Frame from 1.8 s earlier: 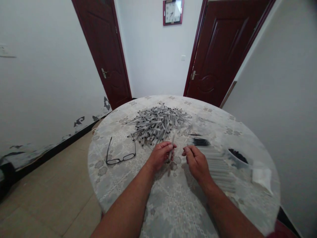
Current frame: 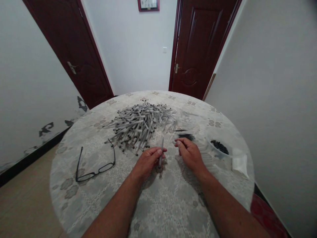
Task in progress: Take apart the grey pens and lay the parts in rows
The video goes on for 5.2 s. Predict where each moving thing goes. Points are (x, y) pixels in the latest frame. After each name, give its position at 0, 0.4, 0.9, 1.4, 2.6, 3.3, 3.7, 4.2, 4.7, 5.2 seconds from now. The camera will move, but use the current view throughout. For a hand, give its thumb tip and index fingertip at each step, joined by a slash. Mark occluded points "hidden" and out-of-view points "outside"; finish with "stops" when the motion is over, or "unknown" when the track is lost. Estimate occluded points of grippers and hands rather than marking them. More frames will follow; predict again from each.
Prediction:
grey translucent pen barrel: (161, 152) (165, 159) (163, 143) (163, 144) (159, 169) (155, 147) stops
left hand: (163, 150)/(166, 151) (168, 156)/(169, 159) (157, 144)/(155, 144) (153, 143)/(153, 148) (168, 159)/(165, 160) (158, 145)/(159, 146) stops
right hand: (178, 142)/(175, 142) (171, 144)/(172, 149) (180, 139)/(180, 144) (179, 140)/(180, 149) (169, 151)/(175, 162) (171, 147)/(172, 151) (171, 146)/(171, 153) (171, 148)/(171, 147) (172, 145)/(170, 151) (172, 146)/(171, 150)

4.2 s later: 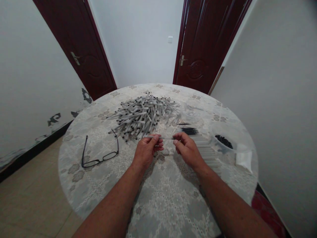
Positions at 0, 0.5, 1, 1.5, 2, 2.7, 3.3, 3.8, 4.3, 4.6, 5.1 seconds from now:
grey translucent pen barrel: (158, 138) (158, 138) (158, 138) (159, 136) (156, 136) (156, 137) (153, 136) (151, 137) (150, 135) (142, 133) (146, 135)
thin black ink refill: hidden hidden hidden hidden hidden (169, 140) (163, 146) (165, 147) (166, 146) (179, 140) (184, 125)
small black pen tip: (173, 139) (173, 139) (173, 139) (181, 135) hidden hidden hidden hidden hidden hidden hidden
left hand: (160, 136)/(160, 137) (160, 136)/(161, 137) (160, 136)/(160, 137) (158, 135)/(159, 135) (159, 136)/(159, 136) (160, 136)/(161, 137) (157, 137)/(149, 127) (151, 133)/(143, 128) (151, 133)/(142, 128) (144, 131)/(136, 128) (149, 134)/(142, 130)
right hand: (173, 140)/(173, 139) (175, 137)/(173, 143) (174, 138)/(173, 142) (183, 136)/(180, 134) (230, 127)/(228, 119) (174, 139)/(171, 139) (166, 148)/(165, 148) (170, 152)/(166, 152) (172, 151)/(169, 150) (187, 154)/(179, 146) (182, 126)/(180, 124)

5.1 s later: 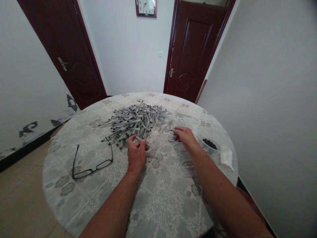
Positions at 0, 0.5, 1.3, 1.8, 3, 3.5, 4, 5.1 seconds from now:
grey translucent pen barrel: (142, 141) (143, 141) (161, 148) (184, 145) hidden hidden hidden hidden
left hand: (145, 140)/(138, 136) (145, 140)/(139, 136) (156, 143)/(153, 143) (166, 152)/(165, 156) (164, 151)/(163, 154) (157, 147)/(157, 150) (142, 141)/(142, 141) (150, 140)/(153, 145)
right hand: (174, 132)/(173, 130) (169, 131)/(170, 127) (169, 153)/(167, 153) (187, 149)/(184, 149) unknown

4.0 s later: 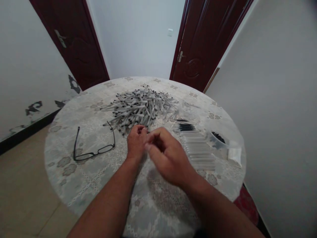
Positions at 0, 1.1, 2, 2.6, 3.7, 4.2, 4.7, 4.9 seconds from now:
grey translucent pen barrel: hidden (149, 127) (152, 134) stops
left hand: (146, 129)/(146, 128) (155, 128)/(158, 133) (165, 135)/(164, 135) (163, 133)/(162, 133) (164, 134)/(163, 133) stops
right hand: (154, 140)/(145, 137) (161, 144)/(155, 141) (174, 135)/(172, 145) (174, 135)/(169, 139) (173, 135)/(169, 138) (176, 133)/(170, 139) (174, 134)/(170, 140) (171, 135)/(170, 141)

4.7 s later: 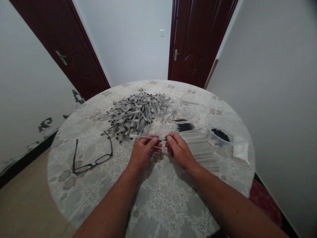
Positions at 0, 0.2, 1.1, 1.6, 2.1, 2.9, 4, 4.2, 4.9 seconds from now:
grey translucent pen barrel: (146, 138) (146, 137) (145, 136) (142, 134) (145, 134) (135, 132) (143, 133) (145, 134) (145, 134)
small black pen tip: (164, 140) (164, 140) (164, 141) (186, 125) hidden hidden hidden hidden hidden
thin black ink refill: hidden hidden hidden (161, 139) (163, 141) (162, 143) (181, 124) (181, 123) (180, 120)
left hand: (158, 139)/(157, 138) (158, 139)/(158, 138) (154, 135)/(153, 136) (153, 134)/(151, 135) (155, 135)/(154, 137) (145, 131)/(145, 133) (153, 136)/(153, 138) (154, 136)/(154, 139) (153, 137)/(155, 141)
right hand: (168, 137)/(166, 143) (166, 138)/(166, 144) (165, 140)/(163, 140) (189, 128)/(186, 126) (202, 125)/(199, 120) (172, 149)/(166, 148) (186, 129)/(180, 126) (186, 128)/(183, 128) (184, 123)/(182, 125)

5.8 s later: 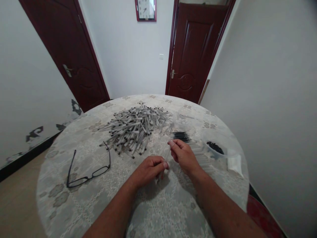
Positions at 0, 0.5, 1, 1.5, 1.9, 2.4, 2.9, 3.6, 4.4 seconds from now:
grey translucent pen barrel: (163, 165) (146, 147) (150, 148) (150, 148) (148, 148) (141, 146) (154, 154) (167, 165) (193, 152)
left hand: (169, 164)/(167, 172) (152, 146)/(152, 146) (154, 146)/(155, 148) (154, 145)/(154, 148) (153, 146)/(155, 149) (142, 141)/(145, 146) (157, 149)/(157, 156) (170, 168)/(164, 177) (164, 157)/(160, 165)
right hand: (170, 142)/(169, 145) (165, 151)/(164, 152) (162, 153)/(163, 153) (162, 152)/(163, 154) (161, 153)/(162, 154) (167, 147)/(167, 148) (187, 124)/(187, 117) (173, 168)/(168, 165) (201, 156)/(196, 153)

